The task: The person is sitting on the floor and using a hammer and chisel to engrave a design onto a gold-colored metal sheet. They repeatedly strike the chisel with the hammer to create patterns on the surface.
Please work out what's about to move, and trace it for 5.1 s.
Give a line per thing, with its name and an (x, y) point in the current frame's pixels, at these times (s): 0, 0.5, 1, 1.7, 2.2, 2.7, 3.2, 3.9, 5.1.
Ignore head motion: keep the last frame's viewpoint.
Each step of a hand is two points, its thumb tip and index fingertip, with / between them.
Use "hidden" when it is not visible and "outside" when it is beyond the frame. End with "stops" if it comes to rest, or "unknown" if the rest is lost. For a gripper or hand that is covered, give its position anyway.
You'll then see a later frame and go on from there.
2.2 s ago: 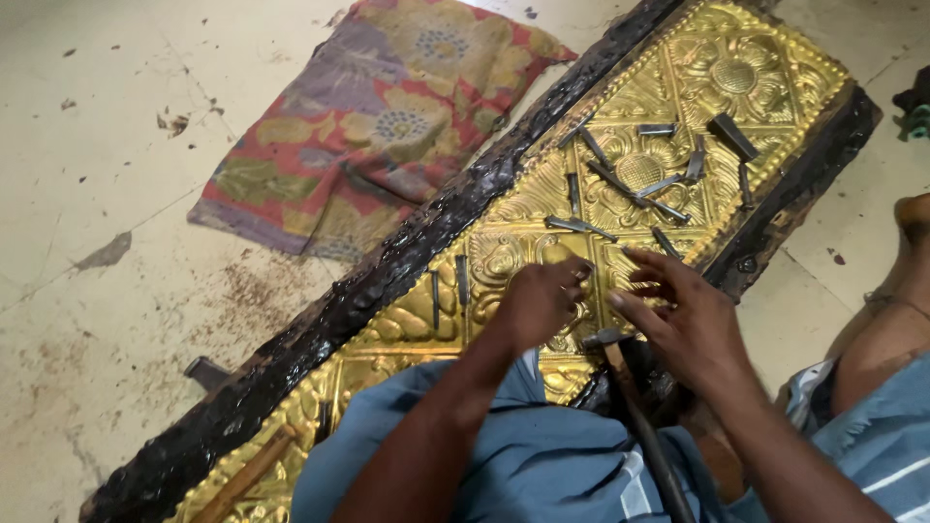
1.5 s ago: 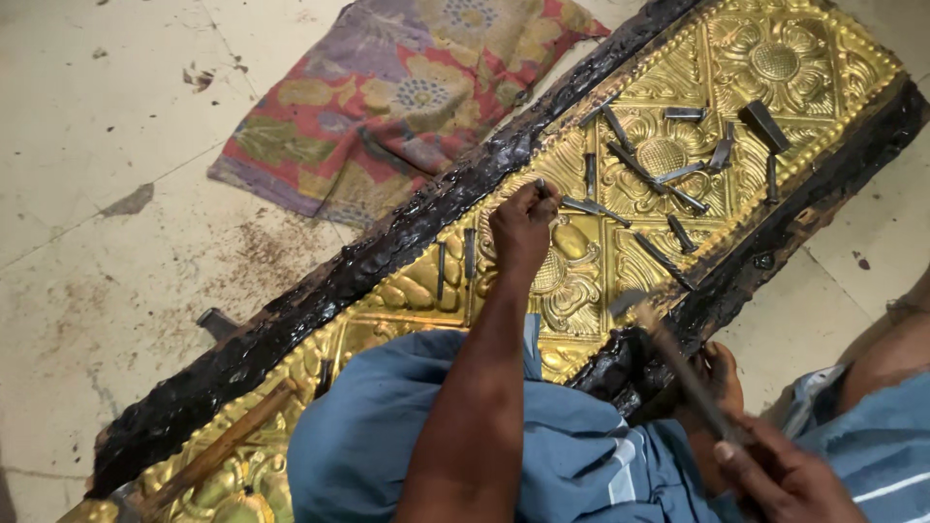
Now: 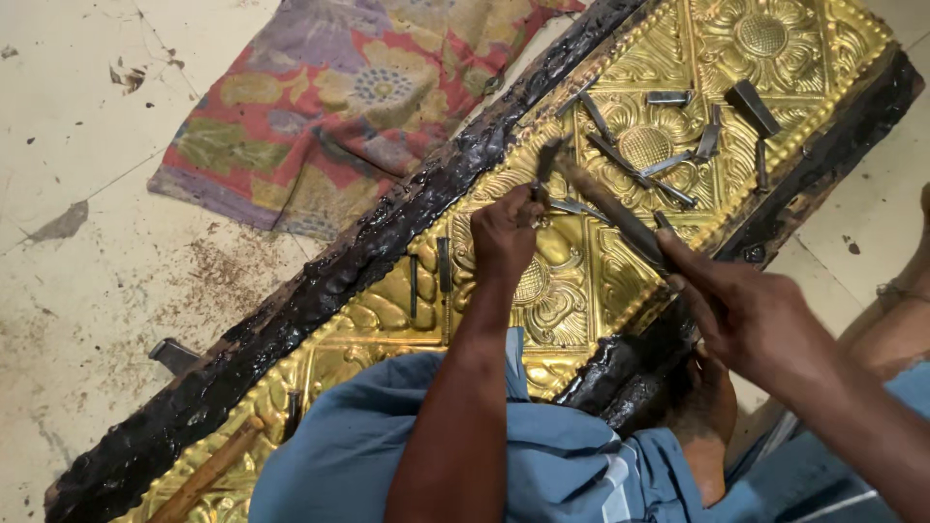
dark-handled hammer: (618, 215) (708, 134) (633, 200) (657, 213) (766, 273) (805, 355) (744, 315) (832, 251) (799, 294)
slim steel chisel: (535, 196) (539, 182) (549, 189) (557, 196) (495, 168) (555, 216) (585, 223) (598, 225) (600, 236)
left hand: (537, 202)/(544, 201) (537, 196)/(546, 191) (543, 185)/(556, 194) (549, 198)/(559, 203) (499, 170)/(506, 155) (569, 228)/(565, 222) (603, 233)/(589, 224) (597, 235)/(591, 235) (587, 235)/(593, 230)
right hand: (699, 310)/(682, 245) (730, 238)/(734, 180) (712, 260)/(712, 216) (713, 303)/(714, 252) (779, 362)/(786, 321) (778, 446)/(803, 398) (755, 404)/(768, 357) (784, 351)/(812, 299) (766, 391)/(795, 343)

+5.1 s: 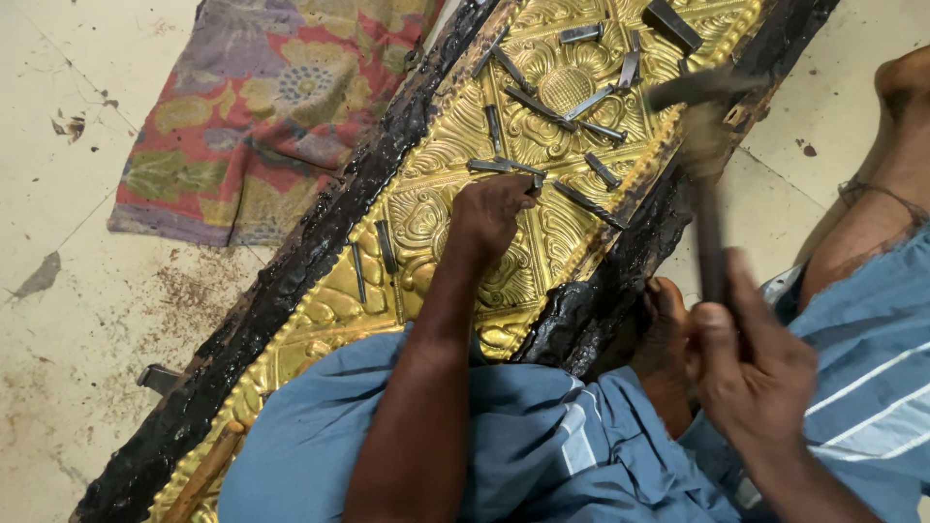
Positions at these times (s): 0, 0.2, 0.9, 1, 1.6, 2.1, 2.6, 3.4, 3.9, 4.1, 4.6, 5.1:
dark-handled hammer: (708, 211) (609, 249) (611, 254) (637, 252) (675, 230) (864, 294) (882, 291) (689, 197) (588, 245) (710, 196) (602, 238) (612, 226)
slim steel chisel: (536, 185) (532, 186) (537, 198) (519, 183) (520, 194) (528, 198) (520, 199) (516, 189) (516, 202) (523, 190) (524, 198) (531, 188)
left hand: (520, 186)/(531, 180) (520, 181)/(530, 179) (521, 187)/(536, 194) (504, 186)/(521, 184) (510, 198)/(523, 188) (513, 203)/(523, 194) (512, 198)/(523, 191) (498, 198)/(524, 199) (516, 199)/(522, 214) (514, 203)/(516, 200) (519, 194)/(521, 196) (532, 188)/(526, 188)
right hand: (705, 315)/(730, 262) (669, 322)/(674, 276) (654, 346)/(664, 287) (661, 333)/(676, 280) (700, 336)/(721, 283) (784, 367)/(844, 318) (747, 348)/(781, 287) (691, 321)/(702, 263) (670, 340)/(663, 278) (696, 313)/(706, 276) (656, 329)/(661, 277) (669, 304)/(676, 258)

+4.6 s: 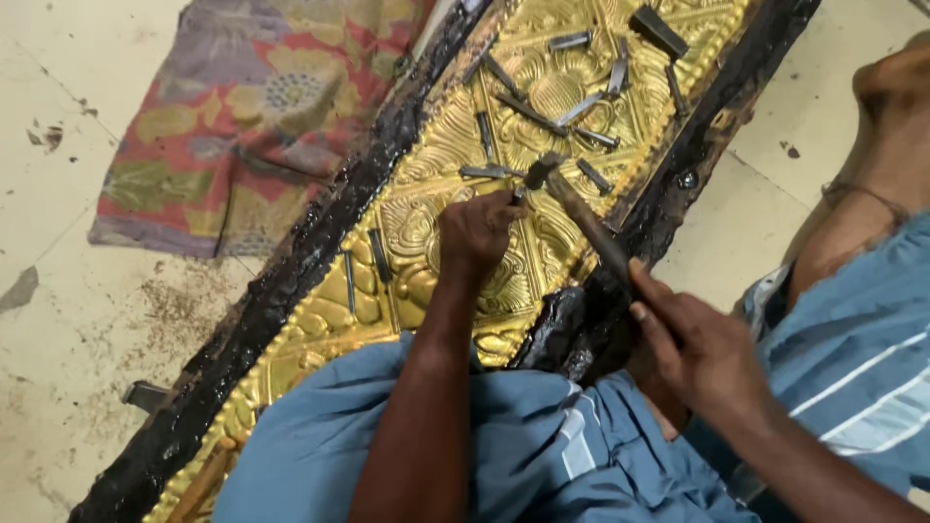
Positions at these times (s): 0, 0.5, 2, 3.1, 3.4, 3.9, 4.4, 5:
dark-handled hammer: (596, 232) (605, 221) (632, 330) (643, 336) (609, 327) (646, 322) (646, 333) (664, 302)
slim steel chisel: (517, 195) (525, 184) (581, 140) stops
flat steel chisel: (379, 254) (379, 254) (379, 254) (379, 254) (379, 254) (379, 254) (400, 239) (505, 149)
left hand: (512, 191)/(514, 194) (526, 185)/(520, 184) (488, 154)/(484, 138) (680, 88)/(659, 49) (472, 135)/(491, 101) (369, 236)/(360, 222) (410, 252)/(399, 232) (508, 168)/(506, 151)
right hand: (650, 322)/(654, 270) (663, 298)/(669, 251) (656, 403)/(660, 364) (666, 314)/(667, 294) (642, 360)/(643, 331) (667, 380)/(668, 343) (658, 334)/(662, 305) (681, 380)/(691, 338)

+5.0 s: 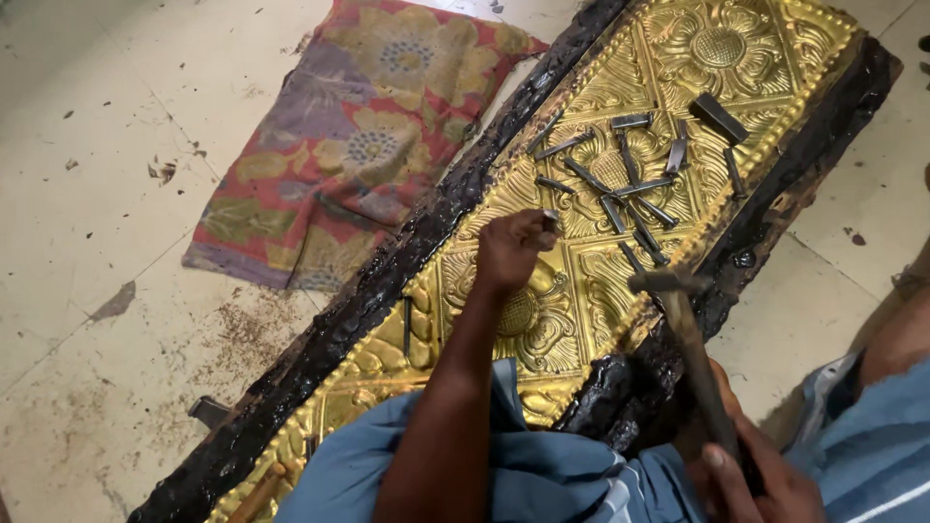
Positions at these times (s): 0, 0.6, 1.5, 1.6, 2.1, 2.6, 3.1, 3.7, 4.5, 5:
dark-handled hammer: (700, 370) (678, 261) (657, 301) (656, 305) (698, 297) hidden hidden (740, 305) (641, 267) (648, 281)
flat steel chisel: (549, 221) (563, 235) (568, 232) (561, 248) (559, 236) (566, 241) (569, 226) (549, 210) (546, 228) (552, 227)
left hand: (551, 232)/(551, 216) (556, 249)/(564, 240) (562, 252)/(559, 245) (560, 256)/(559, 249) (551, 247)/(555, 243) (553, 251)/(562, 240) (555, 245)/(559, 237) (551, 222)/(550, 211) (550, 234)/(551, 231) (550, 231)/(552, 220)
right hand: (717, 453)/(728, 410) (710, 331)/(718, 288) (692, 375)/(699, 337) (704, 376)/(714, 338) (714, 366)/(732, 329) (709, 357)/(718, 325) (722, 369)/(724, 336) (749, 393)/(759, 359) (693, 354)/(683, 324) (699, 361)/(700, 323)

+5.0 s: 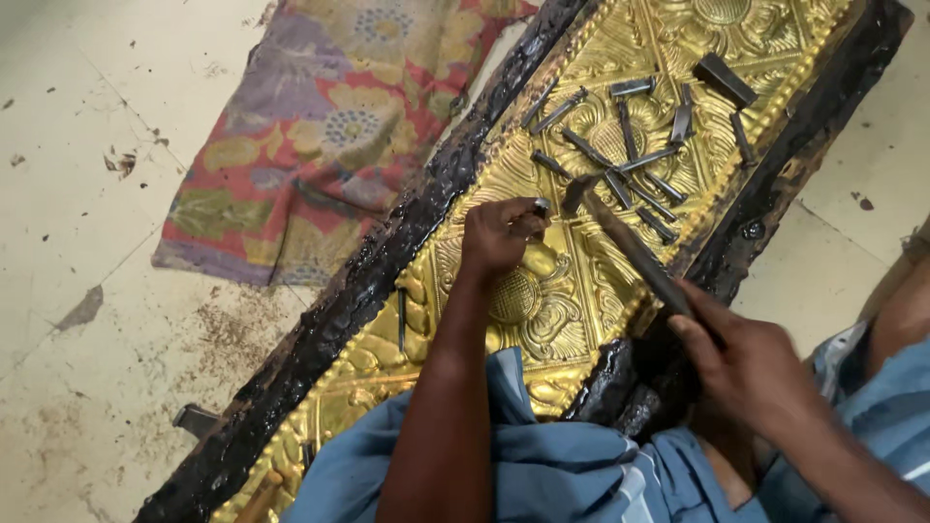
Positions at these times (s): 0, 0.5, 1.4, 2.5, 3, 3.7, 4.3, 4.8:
dark-handled hammer: (639, 257) (698, 246) (719, 282) (771, 237) (911, 256) (684, 269) (679, 377) (672, 363)
flat steel chisel: (541, 208) (541, 194) (557, 206) (570, 203) (567, 226) (571, 220) (451, 165) (472, 171)
left hand: (538, 210)/(539, 198) (539, 212)/(542, 199) (555, 214)/(562, 217) (563, 216)/(569, 212) (563, 221)/(567, 211) (569, 222)/(573, 217) (446, 165)/(445, 150) (479, 172)/(475, 165)
right hand: (694, 337)/(694, 298) (730, 319)/(740, 280) (761, 374)/(769, 328) (793, 357)/(789, 346) (798, 354)/(811, 321) (726, 337)/(738, 302) (726, 449)/(722, 419) (705, 419)/(699, 403)

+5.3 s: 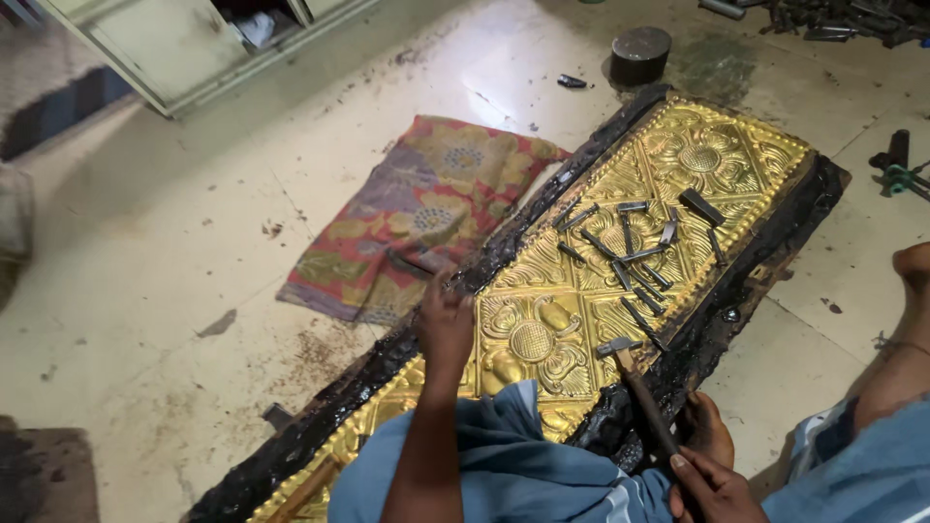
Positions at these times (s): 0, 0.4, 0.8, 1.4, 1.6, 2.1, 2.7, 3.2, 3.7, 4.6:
dark-handled hammer: (648, 407) (661, 423) (626, 392) (599, 362) (599, 362) (599, 362) (634, 381) (824, 394) (772, 372) (772, 372)
flat steel chisel: (453, 283) (486, 289) (493, 298) (547, 271) stops
wide wedge-shaped chisel: (702, 208) (702, 208) (702, 208) (685, 198) (688, 205) (613, 312) (273, 440) (266, 518) (235, 447) (460, 274)
hammer with light wooden handle: (302, 491) (302, 491) (302, 491) (302, 491) (302, 491) (302, 491) (302, 491) (302, 491) (255, 426) (639, 458)
left hand: (469, 300)/(446, 272) (492, 310)/(485, 285) (506, 305)/(500, 286) (499, 289)/(499, 273) (512, 298)/(514, 281) (579, 305)/(596, 255) (295, 440)/(254, 417) (293, 521)/(258, 489) (272, 453)/(231, 413) (473, 272)/(460, 266)
right hand: (674, 460)/(671, 455) (703, 474)/(692, 453) (669, 472)/(666, 438) (686, 230)/(679, 196) (676, 241)/(664, 214) (612, 299)/(619, 274) (655, 440)/(664, 385) (776, 408)/(807, 380) (723, 398)/(746, 369) (601, 414)/(619, 427)

